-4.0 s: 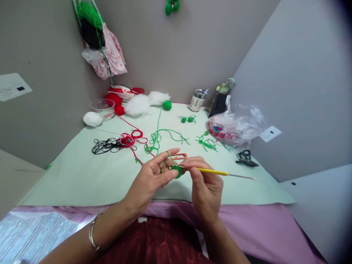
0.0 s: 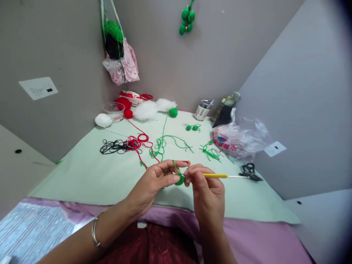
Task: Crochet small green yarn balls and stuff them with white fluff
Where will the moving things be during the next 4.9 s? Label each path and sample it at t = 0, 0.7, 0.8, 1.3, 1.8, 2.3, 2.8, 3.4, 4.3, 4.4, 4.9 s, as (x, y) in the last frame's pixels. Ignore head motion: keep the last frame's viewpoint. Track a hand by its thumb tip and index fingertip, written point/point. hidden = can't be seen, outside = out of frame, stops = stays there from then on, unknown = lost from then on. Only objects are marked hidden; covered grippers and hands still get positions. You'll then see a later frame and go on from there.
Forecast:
yellow-handled crochet hook: (216, 176) (222, 181) (217, 197) (221, 179) (219, 182) (216, 181) (219, 183) (211, 179) (217, 176) (214, 177) (217, 174)
left hand: (182, 176)/(187, 165) (182, 171)/(185, 163) (182, 171)/(185, 162) (181, 172)/(184, 164) (182, 172)/(183, 163) (183, 175)/(180, 153) (184, 177)/(184, 159) (184, 176)/(186, 161) (180, 177)/(183, 159) (181, 178)/(180, 155) (179, 177)/(180, 159)
right hand: (196, 170)/(189, 175) (199, 173)/(192, 172) (193, 178)/(186, 176) (200, 171)/(193, 172) (196, 173)/(189, 175) (195, 174)/(187, 178) (194, 175)/(187, 177) (192, 170)/(186, 171) (197, 172)/(189, 176) (193, 172)/(186, 174) (200, 172)/(191, 176)

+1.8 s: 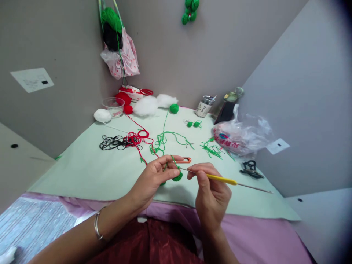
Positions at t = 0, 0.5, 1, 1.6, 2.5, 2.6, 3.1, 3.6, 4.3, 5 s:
yellow-handled crochet hook: (222, 179) (219, 179) (221, 180) (214, 176) (220, 174) (216, 174) (219, 171) (219, 197) (224, 191) (204, 203)
left hand: (183, 169)/(184, 160) (184, 172)/(182, 150) (186, 174)/(185, 155) (185, 173)/(188, 158) (181, 174)/(184, 155) (182, 175)/(181, 151) (180, 174)/(181, 155) (181, 174)/(180, 170) (181, 171)/(183, 157) (185, 172)/(188, 158)
right hand: (198, 170)/(191, 172) (196, 171)/(188, 174) (196, 172)/(189, 174) (193, 167)/(187, 168) (198, 169)/(191, 173) (195, 169)/(187, 170) (202, 169)/(193, 173) (192, 180)/(185, 178) (199, 178)/(190, 178) (188, 179)/(180, 174)

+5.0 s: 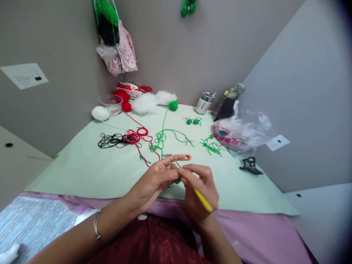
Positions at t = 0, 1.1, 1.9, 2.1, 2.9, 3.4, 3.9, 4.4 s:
yellow-handled crochet hook: (203, 200) (218, 168) (212, 169) (216, 166) (216, 174) (216, 168) (220, 170) (191, 208)
small green crochet piece: (177, 180) (180, 172) (174, 171) (177, 171) (183, 177) (182, 173) (176, 171) (176, 173)
left hand: (184, 170)/(187, 155) (180, 168)/(187, 159) (185, 173)/(188, 158) (178, 163)/(186, 158) (185, 176)/(189, 157) (183, 173)/(183, 149) (180, 172)/(182, 153) (184, 175)/(182, 152)
right hand: (187, 176)/(179, 172) (198, 163)/(190, 166) (193, 165)/(184, 166) (199, 162)/(189, 166) (195, 166)/(186, 166) (198, 164)/(190, 165) (199, 166)/(189, 169) (180, 179)/(174, 174)

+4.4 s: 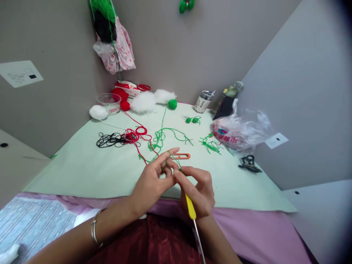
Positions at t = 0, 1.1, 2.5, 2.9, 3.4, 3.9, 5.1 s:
yellow-handled crochet hook: (190, 207) (214, 168) (227, 176) (200, 196) (215, 171) (211, 161) (216, 190)
left hand: (184, 173)/(181, 151) (185, 173)/(190, 157) (181, 166)/(185, 154) (182, 167)/(183, 151) (183, 169)/(187, 155) (179, 171)/(188, 158) (181, 173)/(185, 160)
right hand: (179, 177)/(173, 173) (197, 164)/(188, 166) (202, 168)/(192, 168) (183, 173)/(177, 169) (192, 165)/(184, 165) (202, 159)/(193, 165) (192, 179)/(183, 174)

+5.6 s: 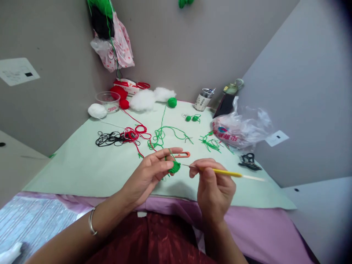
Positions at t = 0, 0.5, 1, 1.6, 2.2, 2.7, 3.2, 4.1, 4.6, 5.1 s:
yellow-handled crochet hook: (226, 173) (218, 167) (216, 171) (217, 169) (220, 165) (214, 188) (213, 176) (217, 162) (217, 193) (226, 177)
small green crochet piece: (174, 167) (179, 173) (182, 173) (180, 173) (178, 173) (180, 172) (181, 169) (177, 171) (174, 169) (177, 172)
left hand: (177, 162)/(183, 151) (181, 170)/(185, 149) (187, 175)/(191, 158) (184, 172)/(181, 146) (183, 172)/(181, 150) (182, 167)/(184, 152) (185, 169)/(184, 150) (184, 173)/(185, 155) (179, 171)/(186, 155) (181, 171)/(186, 156)
right hand: (205, 167)/(195, 166) (199, 164)/(191, 166) (196, 165)/(188, 166) (198, 165)/(189, 167) (205, 163)/(194, 168) (191, 173)/(184, 168) (189, 168)/(182, 164) (203, 161)/(191, 165) (193, 178)/(184, 175) (202, 171)/(192, 170)

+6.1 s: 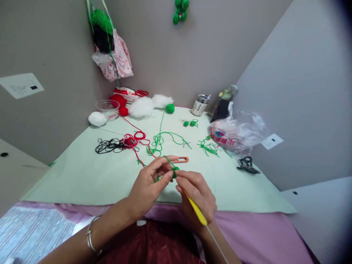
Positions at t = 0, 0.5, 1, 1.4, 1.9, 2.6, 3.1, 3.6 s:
yellow-handled crochet hook: (196, 210) (216, 188) (216, 170) (209, 169) (210, 165) (184, 140) stops
small green crochet piece: (174, 172) (173, 174) (177, 177) (179, 178) (183, 176) (174, 152) stops
left hand: (176, 170)/(178, 163) (177, 171)/(182, 157) (180, 176)/(183, 152) (184, 182)/(186, 158) (194, 182)/(181, 142) (182, 146)/(179, 146) (183, 146)/(177, 147) (181, 146)/(176, 147)
right hand: (179, 185)/(173, 177) (191, 178)/(184, 175) (197, 168)/(190, 170) (196, 167)/(189, 170) (192, 165)/(182, 166) (175, 139)/(170, 144) stops

